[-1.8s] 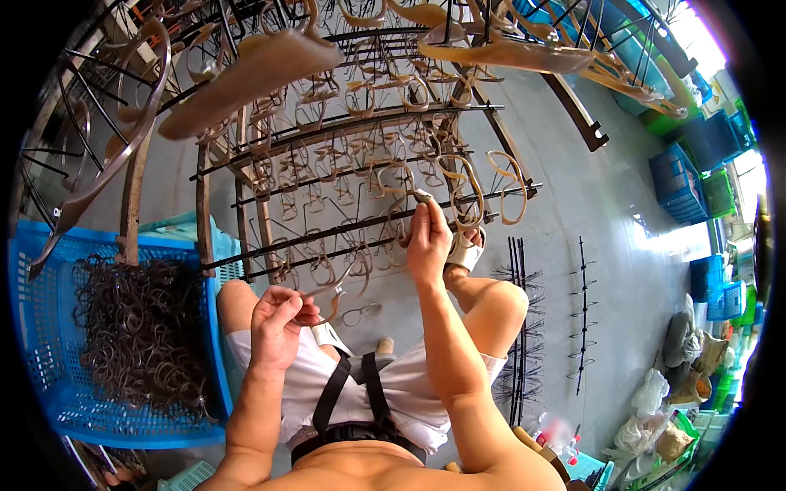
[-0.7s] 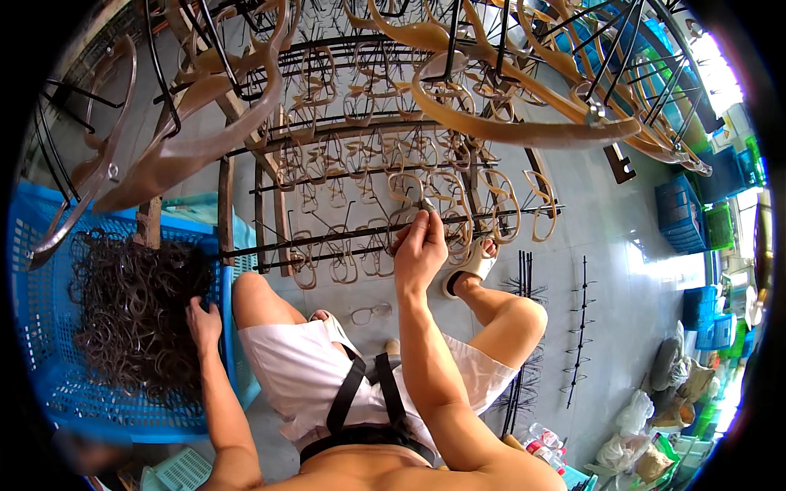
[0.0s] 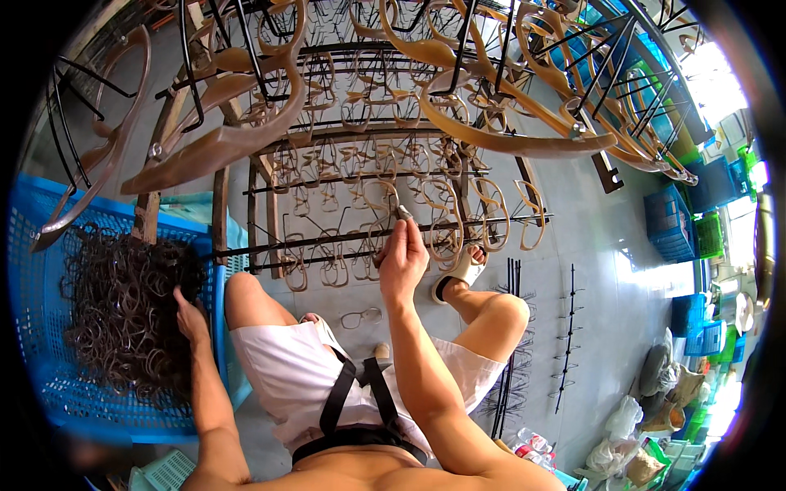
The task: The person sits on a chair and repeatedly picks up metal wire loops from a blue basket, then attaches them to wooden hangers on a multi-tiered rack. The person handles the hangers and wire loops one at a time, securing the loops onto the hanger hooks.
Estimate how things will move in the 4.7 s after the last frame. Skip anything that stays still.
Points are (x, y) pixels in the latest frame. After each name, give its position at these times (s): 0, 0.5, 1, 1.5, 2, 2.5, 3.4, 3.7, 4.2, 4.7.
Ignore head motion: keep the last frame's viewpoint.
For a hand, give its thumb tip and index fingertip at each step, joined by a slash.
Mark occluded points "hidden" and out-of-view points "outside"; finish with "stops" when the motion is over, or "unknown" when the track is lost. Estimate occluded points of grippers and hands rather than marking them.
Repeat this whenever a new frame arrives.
translucent brown eyeglass frame: hidden hidden (182, 312) (218, 307) (357, 229) (341, 224) (344, 222) (341, 222) (339, 224) (321, 230)
translucent brown eyeglass frame: hidden hidden hidden (245, 333) (212, 299) (203, 308) stops
left hand: (194, 302)/(180, 288) (159, 313)/(149, 307) (184, 323)/(190, 316) (239, 349)/(238, 331) (206, 319)/(200, 310) (204, 322)/(199, 321) (202, 323)/(195, 318) stops
right hand: (402, 223)/(390, 225) (406, 225)/(402, 221) (366, 269)/(385, 245) (254, 311)/(248, 308) (368, 239)/(373, 226) (365, 222)/(359, 218) (365, 227)/(357, 227) (361, 227)/(355, 223) (355, 232)/(356, 218) (336, 247)/(343, 229)

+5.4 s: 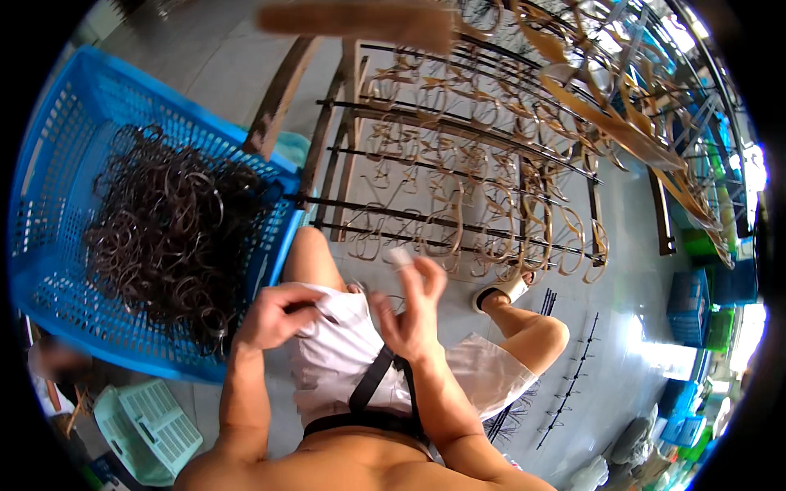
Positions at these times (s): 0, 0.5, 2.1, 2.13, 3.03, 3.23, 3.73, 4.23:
translucent brown eyeglass frame: (313, 309) (401, 205) (373, 204) (373, 204) (369, 200) (372, 201) (367, 200) (378, 205)
left hand: (320, 316)/(321, 301) (261, 217)/(257, 200) (250, 256)/(247, 244) stops
right hand: (374, 295)/(394, 261) (411, 216)/(413, 210) (371, 226)/(390, 202) (370, 225)/(389, 202) (371, 217)/(387, 194) (375, 215)/(389, 195) (368, 212)/(386, 195) (378, 219)/(387, 206)

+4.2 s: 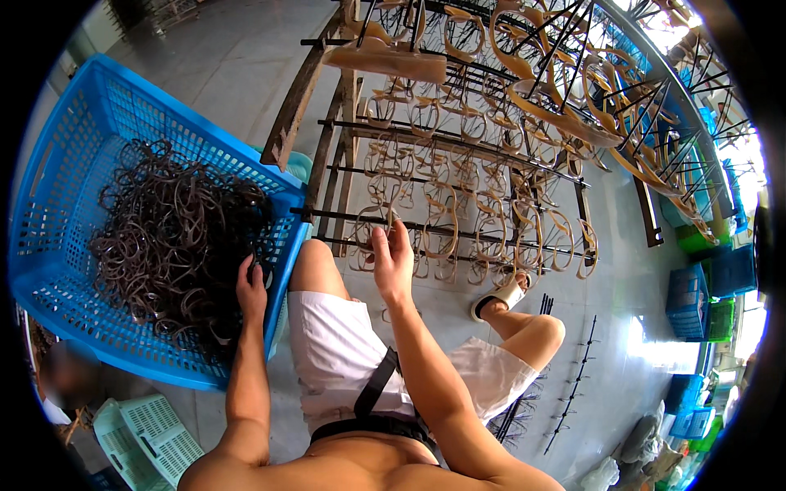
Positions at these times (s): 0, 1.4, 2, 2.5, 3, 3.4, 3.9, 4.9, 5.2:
translucent brown eyeglass frame: hidden (355, 279) (490, 349) (559, 327) (573, 249) (574, 250) (567, 245) (573, 250) (573, 250)
translucent brown eyeglass frame: hidden (353, 291) (451, 364) (487, 335) (487, 310) (489, 309) (492, 311) (504, 326) (562, 246)
left hand: (256, 265)/(252, 256) (351, 317)/(348, 293) (456, 353)/(454, 342) (488, 304)/(480, 319) (473, 300)/(467, 304) (476, 298)/(469, 303) (476, 302)/(470, 308) (486, 308)/(481, 306) (411, 237)/(412, 234)
right hand: (378, 230)/(385, 218) (371, 317)/(374, 297) (484, 348)/(483, 330) (554, 322)/(558, 313) (581, 266)/(577, 257) (578, 266)/(575, 257) (566, 264)/(565, 253) (522, 326)/(518, 313) (565, 258)/(559, 252)

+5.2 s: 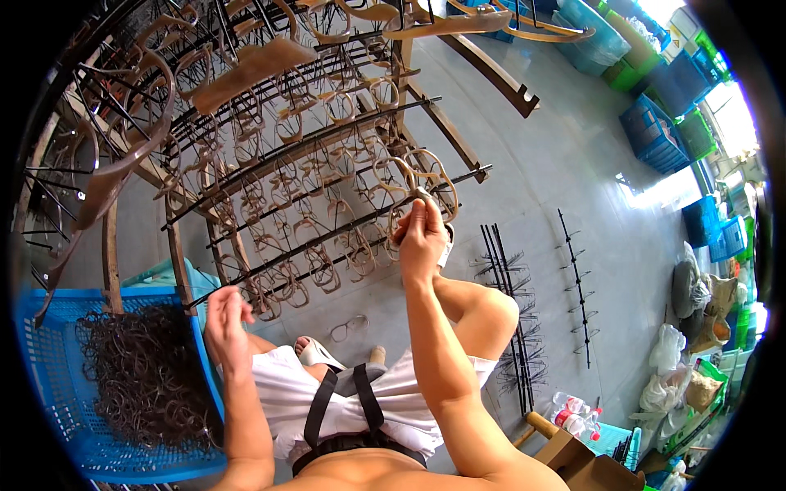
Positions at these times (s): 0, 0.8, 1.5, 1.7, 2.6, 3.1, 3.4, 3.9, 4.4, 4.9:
translucent brown eyeglass frame: (398, 196) (384, 200) (371, 204) (392, 196) hidden hidden hidden (384, 201) stops
translucent brown eyeglass frame: hidden hidden hidden hidden (168, 374) (169, 364) (176, 335) (339, 216) (332, 218) (320, 228)
translucent brown eyeglass frame: hidden hidden hidden hidden hidden (163, 392) (159, 369) (232, 377) (230, 379) (217, 364)
translucent brown eyeglass frame: hidden hidden hidden hidden hidden (182, 411) (174, 397) (237, 388) (235, 388) (213, 375)
left hand: (231, 297)/(235, 291) (187, 306)/(188, 303) (186, 305)/(191, 301) (187, 320)/(189, 316) (172, 380)/(163, 377) (149, 403)/(152, 396) (154, 400)/(154, 390) (205, 385)/(208, 380) (214, 376)/(212, 367) (198, 365)/(201, 358)
right hand: (416, 204)/(409, 201) (410, 201)/(401, 195) (394, 208)/(390, 203) (409, 198)/(402, 196) (222, 385)/(218, 377) (189, 377)/(184, 354) (203, 349)/(204, 340) (358, 217)/(355, 209) (353, 213)/(345, 209) (339, 231)/(333, 229)

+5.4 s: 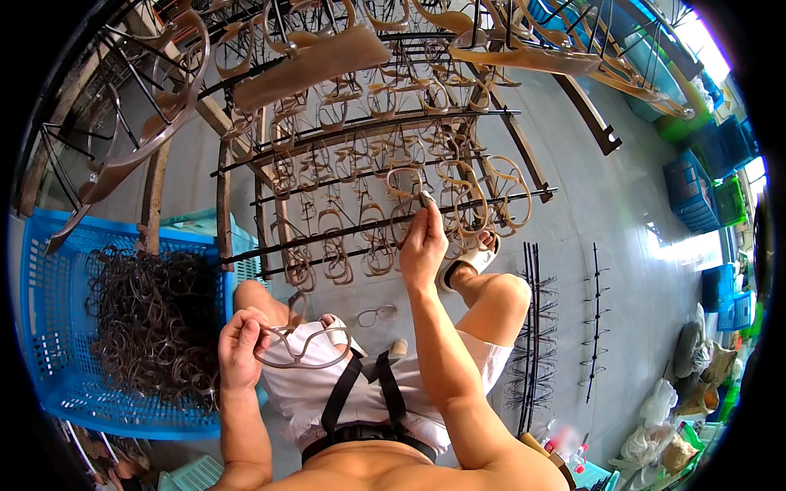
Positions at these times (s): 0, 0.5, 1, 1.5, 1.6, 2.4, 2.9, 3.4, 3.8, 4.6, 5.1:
translucent brown eyeglass frame: (301, 344) (301, 295) (375, 217) (356, 217) (356, 216) (359, 214) (345, 218) (354, 217) stops
translucent brown eyeglass frame: (285, 324) (271, 317) (311, 326) (290, 303) (289, 302) (293, 304) (299, 314) (301, 320) (296, 327) (320, 235) (323, 233)
left hand: (251, 319)/(261, 328) (233, 310)/(250, 309) (306, 333)/(296, 315) (267, 324)/(259, 318) (267, 324)/(259, 318) (272, 325)/(264, 319) (274, 322)/(266, 317) (267, 320)/(261, 316) (250, 321)/(245, 316) (224, 296)/(217, 291) (221, 302)/(216, 298)
right hand: (418, 214)/(423, 201) (330, 306)/(336, 265) (389, 234)/(393, 228) (370, 227)/(366, 222) (371, 227)/(368, 221) (372, 224)/(368, 220) (359, 226)/(353, 227) (367, 223)/(369, 218) (322, 298)/(338, 255) (328, 225)/(332, 228) (337, 227)/(336, 232)

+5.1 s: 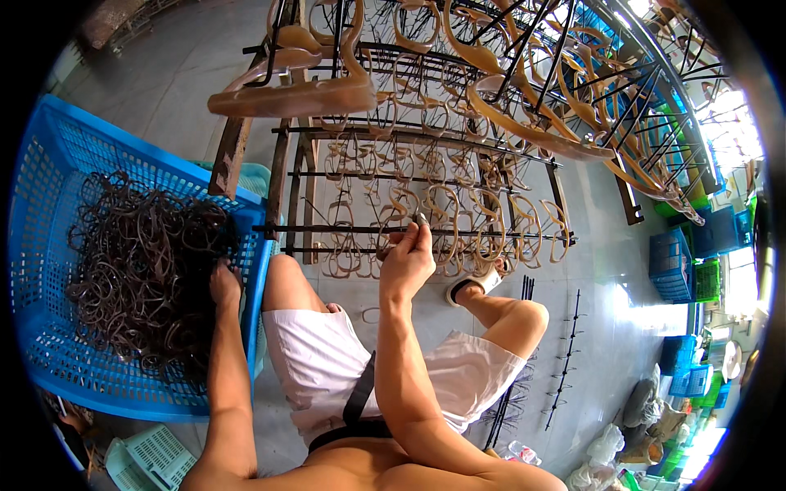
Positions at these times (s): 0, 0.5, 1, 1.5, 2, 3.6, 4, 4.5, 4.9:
translucent brown eyeglass frame: (395, 226) (393, 221) (383, 219) (373, 222) (386, 222) (335, 220) (331, 219) stops
left hand: (232, 267)/(226, 262) (216, 275)/(195, 264) (226, 289)/(210, 286) (233, 290)/(218, 275) (231, 288)/(222, 274) (317, 232)/(317, 225) (312, 232)/(316, 227) (300, 235)/(309, 235) (303, 228)/(313, 232)
right hand: (414, 224)/(406, 228) (412, 226)/(398, 228) (399, 223)/(389, 226) (386, 229)/(383, 231) (399, 230)/(397, 225) (342, 227)/(346, 219) (338, 227)/(336, 226) (325, 236)/(331, 220) (332, 235)/(341, 218)

